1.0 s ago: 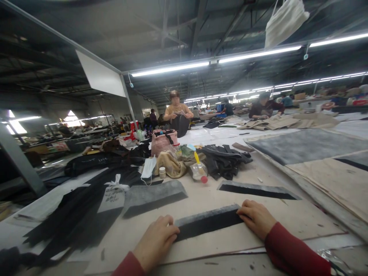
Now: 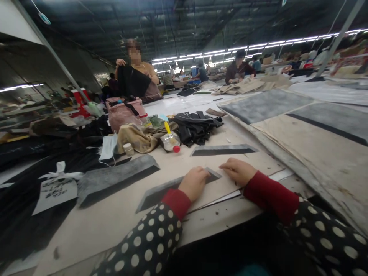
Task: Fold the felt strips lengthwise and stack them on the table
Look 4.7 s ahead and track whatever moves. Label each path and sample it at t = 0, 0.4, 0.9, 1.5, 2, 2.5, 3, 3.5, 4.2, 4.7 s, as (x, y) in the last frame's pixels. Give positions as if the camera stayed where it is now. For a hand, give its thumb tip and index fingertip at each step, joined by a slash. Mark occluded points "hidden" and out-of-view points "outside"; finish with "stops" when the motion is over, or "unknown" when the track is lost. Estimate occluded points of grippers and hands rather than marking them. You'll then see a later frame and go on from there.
left hand: (206, 176)/(211, 176) (210, 178)/(216, 176) (211, 182)/(210, 178) (208, 178)/(208, 179) (190, 164)/(188, 167) (202, 175)/(204, 176) (203, 180)/(207, 179) (207, 183)/(216, 180) (209, 183)/(218, 178) (206, 182)/(214, 177)
right hand: (223, 169)/(218, 169) (215, 167)/(213, 170) (220, 177)/(219, 178) (218, 182)/(212, 179) (216, 177)/(212, 176) (213, 175)/(219, 180) (215, 177)/(220, 180) (220, 172)/(220, 173) (220, 174)/(220, 175) (222, 176)/(218, 177)

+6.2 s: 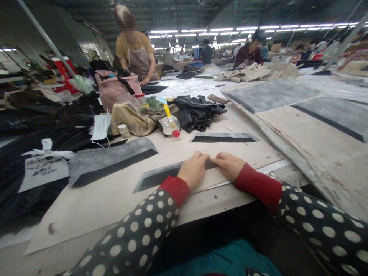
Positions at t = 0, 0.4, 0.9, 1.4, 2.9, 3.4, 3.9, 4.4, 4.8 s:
black felt strip with grey backing: (173, 172) (174, 172) (171, 171) (170, 169) (180, 168) (180, 168) (180, 168) (169, 170) (172, 170)

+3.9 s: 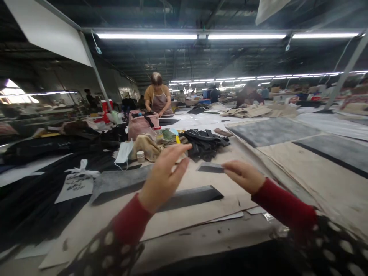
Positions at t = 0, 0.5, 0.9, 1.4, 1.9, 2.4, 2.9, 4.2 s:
black felt strip with grey backing: (187, 197) (176, 198) (178, 199) (180, 194) (180, 194) (181, 193) (197, 194) (197, 197)
left hand: (192, 167)/(196, 156) (207, 191)/(207, 183) (206, 187)/(205, 186) (208, 181)/(210, 181) (208, 180)/(211, 182) (209, 185)/(210, 187) (198, 183)/(204, 183) (198, 186)/(200, 185)
right hand: (225, 173)/(221, 172) (212, 190)/(214, 188) (212, 185)/(213, 185) (217, 182)/(215, 181) (219, 183)/(213, 180) (218, 183)/(215, 186) (212, 185)/(215, 186) (203, 192)/(204, 187)

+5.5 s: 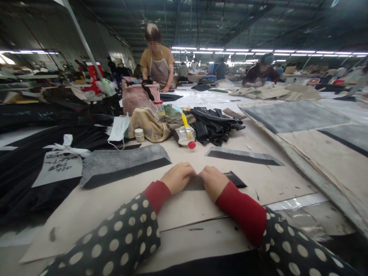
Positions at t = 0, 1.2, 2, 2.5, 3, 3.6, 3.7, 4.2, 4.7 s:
black felt strip with grey backing: (197, 182) (205, 181) (209, 183) (198, 186) (214, 224) (213, 217) (214, 218) (216, 218) (218, 222)
left hand: (189, 176)/(197, 177) (174, 177)/(180, 172) (171, 182)/(180, 182) (176, 184)/(180, 172) (187, 179)/(192, 159) (181, 173)/(187, 170) (180, 172)/(186, 171) (180, 172)/(186, 174) (192, 175)/(188, 174)
right hand: (205, 179)/(200, 179) (193, 182)/(193, 180) (187, 183)/(186, 185) (212, 189)/(208, 184) (193, 180)/(191, 174) (194, 173)/(190, 171) (194, 174)/(189, 171) (195, 174)/(189, 174) (198, 174)/(192, 172)

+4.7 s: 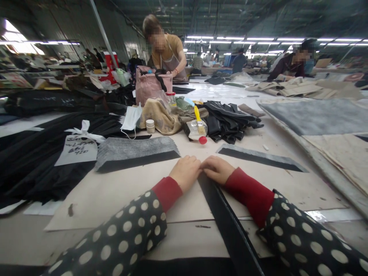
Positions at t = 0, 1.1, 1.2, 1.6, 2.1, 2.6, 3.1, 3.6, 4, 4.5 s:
black felt strip with grey backing: (227, 222) (227, 223) (227, 223) (226, 222) (227, 225) (228, 221) (235, 223) (235, 221) (234, 220) (216, 190)
left hand: (201, 171)/(198, 170) (201, 174)/(202, 175) (201, 174)/(201, 176) (204, 175)/(204, 170) (204, 172)/(206, 173) (205, 169)/(206, 173) (206, 168)/(205, 173) (206, 168)/(205, 170) (205, 170)/(206, 173) (187, 150)/(186, 153)
right hand: (208, 171)/(202, 168) (213, 172)/(208, 174) (213, 172)/(210, 175) (210, 177)/(211, 171) (208, 179)/(209, 177) (210, 170)/(211, 175) (206, 171)/(208, 177) (206, 169)/(208, 176) (206, 174)/(209, 181) (227, 192)/(222, 192)

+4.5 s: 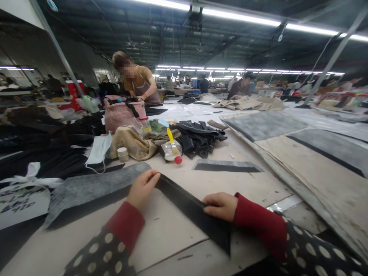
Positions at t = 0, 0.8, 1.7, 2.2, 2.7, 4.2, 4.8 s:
black felt strip with grey backing: (194, 210) (194, 129) (199, 131) stops
black felt strip with grey backing: (228, 166) (228, 166) (198, 199) stops
left hand: (161, 175)/(162, 178) (165, 179)/(168, 175) (146, 179)/(148, 174) (138, 186)/(145, 184) (137, 182)/(141, 183) (203, 151)/(208, 145) (201, 150)/(203, 151)
right hand: (205, 209)/(201, 210) (210, 132)/(208, 129) (193, 206)/(187, 205) (166, 220)/(171, 217) (209, 141)/(211, 148) (212, 147)/(208, 145) (208, 152)/(204, 151)

